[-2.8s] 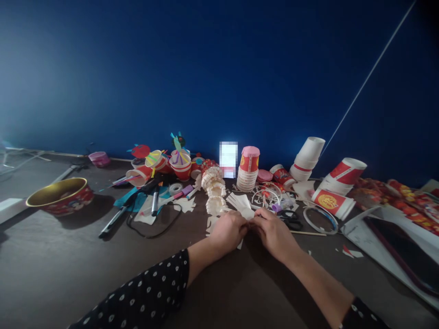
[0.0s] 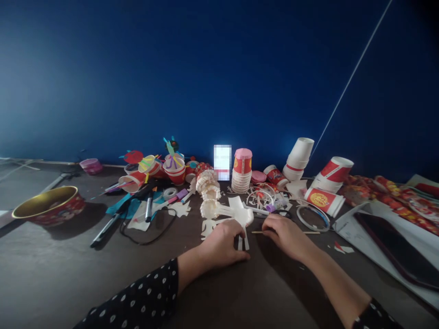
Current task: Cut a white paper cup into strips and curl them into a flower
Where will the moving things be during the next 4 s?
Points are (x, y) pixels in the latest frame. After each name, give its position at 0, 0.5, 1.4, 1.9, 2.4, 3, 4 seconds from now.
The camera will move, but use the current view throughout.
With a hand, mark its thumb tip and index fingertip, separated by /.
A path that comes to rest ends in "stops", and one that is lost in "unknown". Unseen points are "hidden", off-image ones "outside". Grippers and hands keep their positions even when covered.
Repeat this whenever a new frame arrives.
thin wooden stick: (285, 232) (279, 236) (278, 242) (278, 242) (278, 243) (277, 243) (280, 245)
left hand: (246, 256)/(244, 240) (246, 250)/(245, 242) (246, 247)/(247, 249) (242, 246)/(245, 248) (240, 242)/(244, 247) (240, 245)/(242, 247) (241, 249)/(245, 255)
right hand: (266, 229)/(264, 236) (260, 235)/(258, 240) (260, 243)/(257, 249) (254, 245)/(251, 251) (252, 246)/(250, 250) (251, 245)/(248, 247) (252, 247)/(246, 249)

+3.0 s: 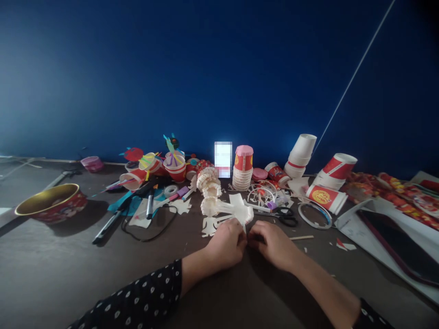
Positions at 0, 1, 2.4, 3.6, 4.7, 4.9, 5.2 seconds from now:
right hand: (252, 241)/(249, 244) (253, 243)/(248, 246) (264, 242)/(256, 246) (255, 247)/(251, 254) (257, 244)/(249, 250) (256, 244)/(248, 250) (254, 243)/(247, 246)

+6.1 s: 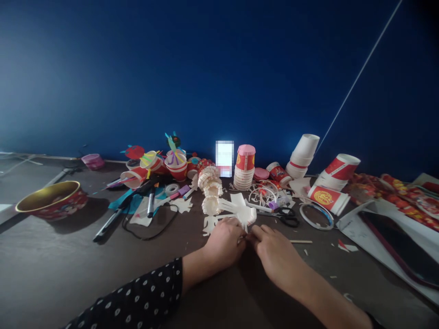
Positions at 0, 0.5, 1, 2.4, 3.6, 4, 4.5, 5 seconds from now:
thin wooden stick: (279, 240) (278, 240) (278, 240) (277, 237) (277, 235) stops
left hand: (242, 239)/(243, 243) (244, 240)/(244, 244) (242, 239)/(244, 243) (244, 235)/(241, 243) (244, 231)/(243, 238) (244, 230)/(242, 238) (240, 231)/(240, 236) unknown
right hand: (254, 242)/(248, 245) (259, 240)/(250, 245) (256, 242)/(251, 249) (264, 239)/(251, 233) (266, 244)/(258, 243) (264, 242)/(256, 240) (263, 238)/(255, 236) (264, 238)/(255, 229)

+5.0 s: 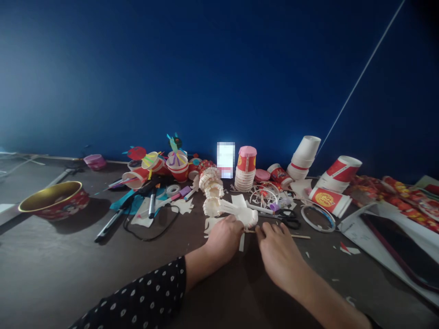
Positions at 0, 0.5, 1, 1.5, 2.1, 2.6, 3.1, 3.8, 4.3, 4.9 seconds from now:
right hand: (265, 240)/(256, 231) (264, 247)/(256, 231) (265, 244)/(255, 230) (266, 244)/(255, 227) (263, 243)/(254, 228) (264, 243)/(253, 232) (265, 231)/(260, 234) stops

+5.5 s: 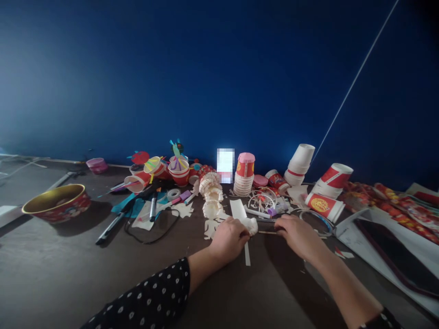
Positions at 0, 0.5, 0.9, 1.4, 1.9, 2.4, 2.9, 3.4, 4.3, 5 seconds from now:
thin wooden stick: (291, 234) (294, 235) (294, 235) (294, 235) (292, 234) (290, 242) (285, 246) (284, 250) (284, 253) (289, 258)
left hand: (247, 237)/(248, 238) (244, 236)/(246, 237) (243, 236)/(245, 236) (244, 237)/(245, 237) (246, 242)/(245, 235) (245, 271)/(245, 242) (254, 260)/(245, 251) (253, 258)/(249, 254) (244, 253)/(247, 254) (245, 250)/(248, 251)
right hand: (279, 229)/(274, 232) (255, 233)/(251, 239) (253, 232)/(250, 240) (253, 232)/(249, 238) (271, 228)/(267, 226) (273, 238)/(273, 242) (265, 244)/(264, 246) (264, 250)/(259, 254) (254, 255)/(254, 258) (255, 253)/(254, 259)

